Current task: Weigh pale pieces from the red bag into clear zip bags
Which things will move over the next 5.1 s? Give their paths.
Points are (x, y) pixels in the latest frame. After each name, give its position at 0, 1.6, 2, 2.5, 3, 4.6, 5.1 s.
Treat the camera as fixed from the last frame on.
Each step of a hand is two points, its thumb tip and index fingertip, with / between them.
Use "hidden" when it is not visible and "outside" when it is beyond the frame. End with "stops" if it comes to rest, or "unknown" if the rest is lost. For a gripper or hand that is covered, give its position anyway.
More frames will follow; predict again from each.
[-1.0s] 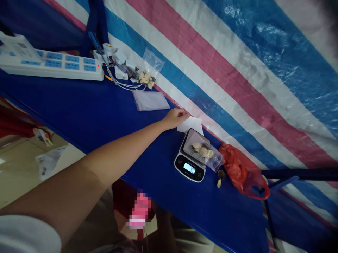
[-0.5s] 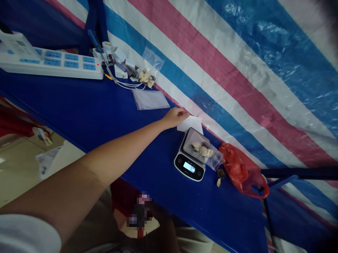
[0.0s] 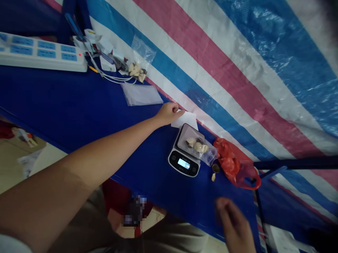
clear zip bag with pale pieces: (200, 147) (200, 147) (200, 147) (200, 147) (200, 147) hidden (211, 136)
small pale piece: (213, 177) (244, 186) (221, 177) (217, 160) (204, 155) hidden hidden
dark round piece: (216, 168) (244, 182) hidden hidden hidden hidden hidden
right hand: (220, 193)/(217, 193) (244, 170)/(243, 171) (222, 175)/(223, 172) (217, 159)/(218, 159) (214, 164)/(213, 173) unknown

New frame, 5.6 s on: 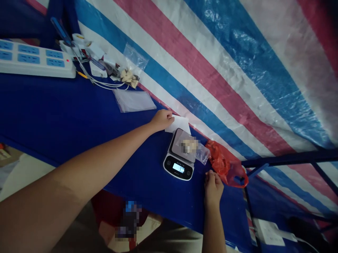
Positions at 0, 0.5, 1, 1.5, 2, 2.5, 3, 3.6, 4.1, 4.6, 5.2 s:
clear zip bag with pale pieces: (193, 148) (193, 148) (193, 148) (198, 137) (192, 148) (192, 148) (192, 148) (192, 147) (164, 74) (123, 77) (123, 77)
right hand: (210, 170)/(206, 176) (208, 169)/(204, 175) (212, 159)/(213, 157) (219, 136)/(218, 133) (224, 154)/(222, 152) (211, 176)/(206, 182) (211, 174)/(207, 180) (208, 140)/(211, 138) (176, 61)/(174, 53) (111, 104)/(128, 99) (96, 116)/(114, 114)

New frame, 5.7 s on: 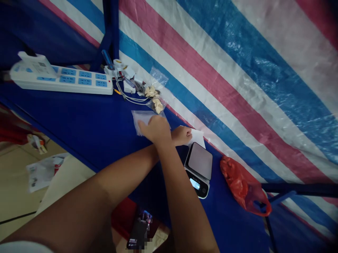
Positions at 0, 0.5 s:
clear zip bag: (148, 122) (205, 152)
left hand: (189, 136)/(185, 135) (201, 128)/(202, 135)
right hand: (141, 121)/(149, 125) (224, 157)/(219, 155)

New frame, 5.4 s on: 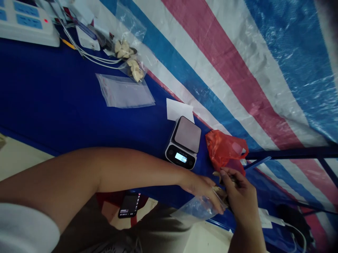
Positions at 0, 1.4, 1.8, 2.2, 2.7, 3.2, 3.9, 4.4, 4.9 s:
clear zip bag: (200, 208) (199, 207) (200, 203) (201, 200) (201, 203) (203, 202) (200, 201) stops
handful of pale pieces: (224, 186) (225, 180) (229, 178) (234, 186) (231, 185) hidden hidden hidden hidden
right hand: (220, 171)/(220, 170) (215, 169)/(213, 167) (220, 168)/(219, 166) (226, 178)/(223, 178) (216, 180)/(211, 181) (221, 164)/(222, 166) (216, 169)/(214, 163) (217, 168)/(216, 168) (218, 168)/(220, 176)

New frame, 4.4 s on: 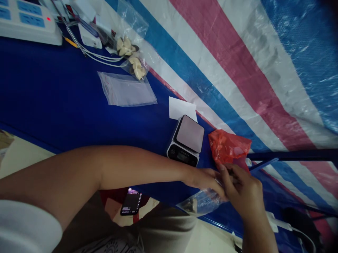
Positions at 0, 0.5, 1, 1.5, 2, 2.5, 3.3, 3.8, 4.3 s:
clear zip bag: (202, 200) (202, 200) (201, 201) (202, 202) (203, 202) (205, 205) (210, 198) (210, 194) (211, 194)
handful of pale pieces: hidden hidden hidden hidden hidden (222, 195) (229, 195) hidden hidden
left hand: (229, 208)/(229, 198) (229, 203)/(229, 197) (227, 211)/(228, 199) (227, 215)/(226, 201) (227, 218)/(227, 200) (222, 220)/(229, 200) (221, 215)/(234, 195) (228, 221)/(235, 207) (229, 214)/(234, 203)
right hand: (221, 169)/(220, 169) (223, 169)/(224, 177) (220, 171)/(221, 176) (218, 175)/(221, 189) (218, 181)/(224, 195) (216, 189)/(219, 200) (226, 204)/(232, 212) (225, 198)/(228, 200) unknown

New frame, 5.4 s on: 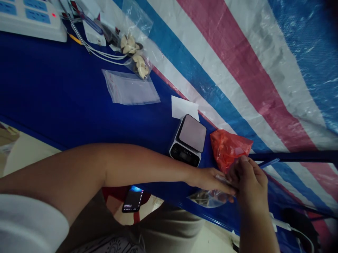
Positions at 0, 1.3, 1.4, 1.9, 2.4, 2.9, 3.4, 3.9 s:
clear zip bag: (212, 194) (214, 193) (214, 192) (214, 192) (223, 184) (226, 176) (202, 142) (202, 142)
handful of pale pieces: hidden (245, 181) (249, 189) (252, 196) hidden hidden hidden hidden
left hand: (239, 198)/(234, 197) (232, 207)/(239, 190) (233, 205)/(238, 190) (234, 201)/(236, 189) (245, 208)/(245, 185) (252, 183)/(251, 165) (254, 145)/(253, 139) (188, 109)/(174, 113)
right hand: (240, 156)/(240, 170) (246, 174)/(254, 178) (250, 181)/(258, 184) (256, 193)/(257, 184) (222, 177)/(223, 178) (234, 180)/(229, 183) (235, 179)/(226, 180) (231, 178)/(227, 172)

